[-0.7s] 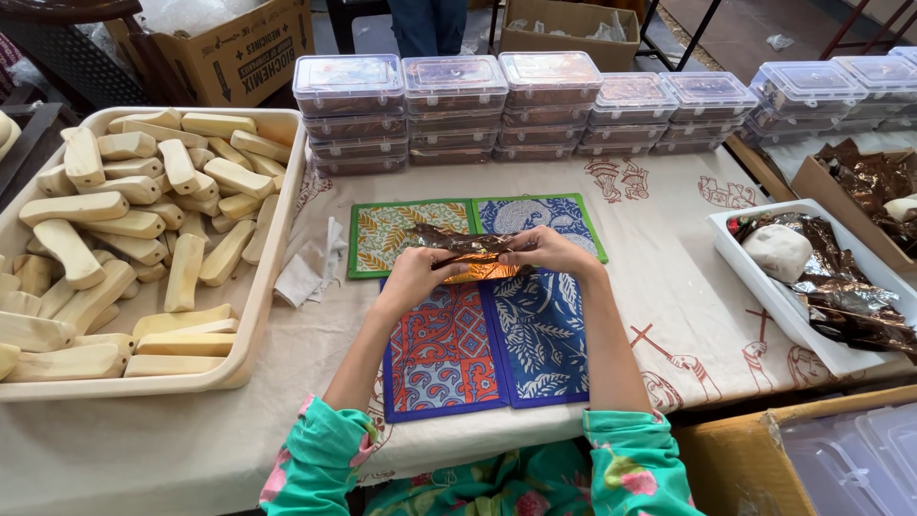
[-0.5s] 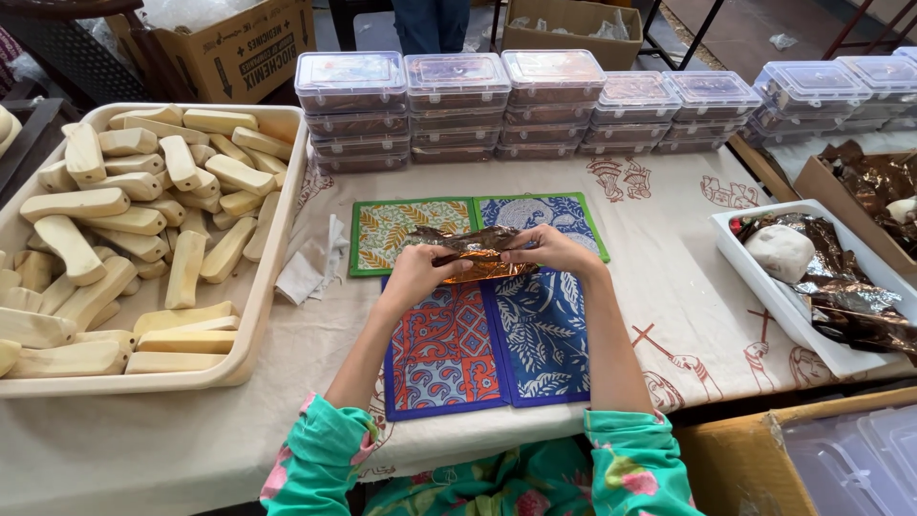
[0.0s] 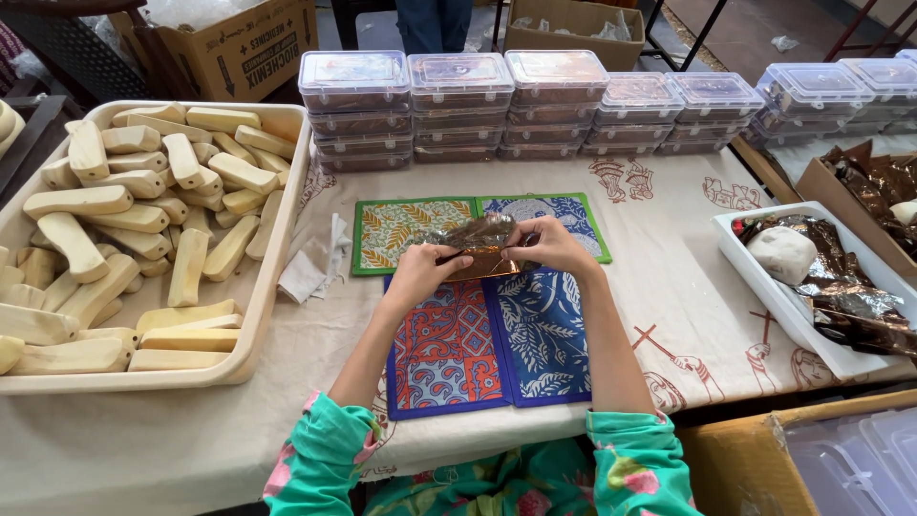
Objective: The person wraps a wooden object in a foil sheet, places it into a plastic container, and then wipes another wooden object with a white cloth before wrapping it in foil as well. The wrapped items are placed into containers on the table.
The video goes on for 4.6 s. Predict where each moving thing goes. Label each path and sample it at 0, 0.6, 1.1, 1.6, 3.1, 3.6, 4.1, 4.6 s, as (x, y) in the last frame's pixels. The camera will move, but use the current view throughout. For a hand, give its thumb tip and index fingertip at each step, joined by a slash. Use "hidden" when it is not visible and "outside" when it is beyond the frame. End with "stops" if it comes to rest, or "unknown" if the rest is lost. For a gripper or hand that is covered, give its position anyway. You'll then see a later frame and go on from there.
left hand: (471, 262)/(462, 255) (470, 260)/(460, 251) (468, 257)/(462, 249) (462, 239)/(452, 236) (471, 282)/(474, 240) (474, 283)/(470, 247) (475, 274)/(455, 231) (454, 243)/(423, 217)
right hand: (504, 255)/(508, 253) (506, 258)/(508, 249) (506, 248)/(511, 245) (506, 245)/(505, 243) (495, 285)/(493, 237) stops

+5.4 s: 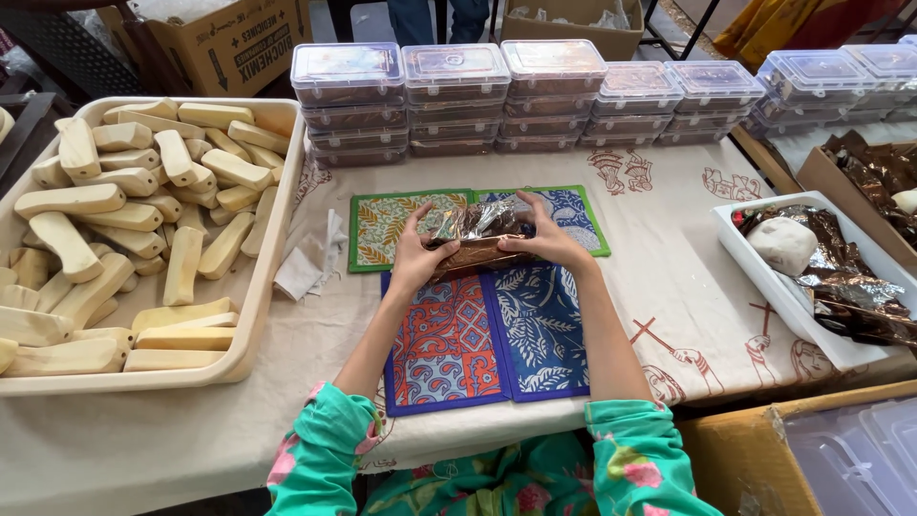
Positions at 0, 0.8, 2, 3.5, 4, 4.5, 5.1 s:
left hand: (459, 247)/(428, 201) (472, 262)/(466, 226) (466, 247)/(457, 246) (477, 260)/(466, 244) (475, 261)/(465, 246) (476, 260)/(465, 246) (466, 262)/(466, 243)
right hand: (499, 247)/(519, 192) (504, 245)/(502, 235) (499, 247)/(498, 242) (536, 231)/(525, 224) (504, 240)/(501, 234) (490, 259)/(483, 230) (490, 252)/(487, 237)

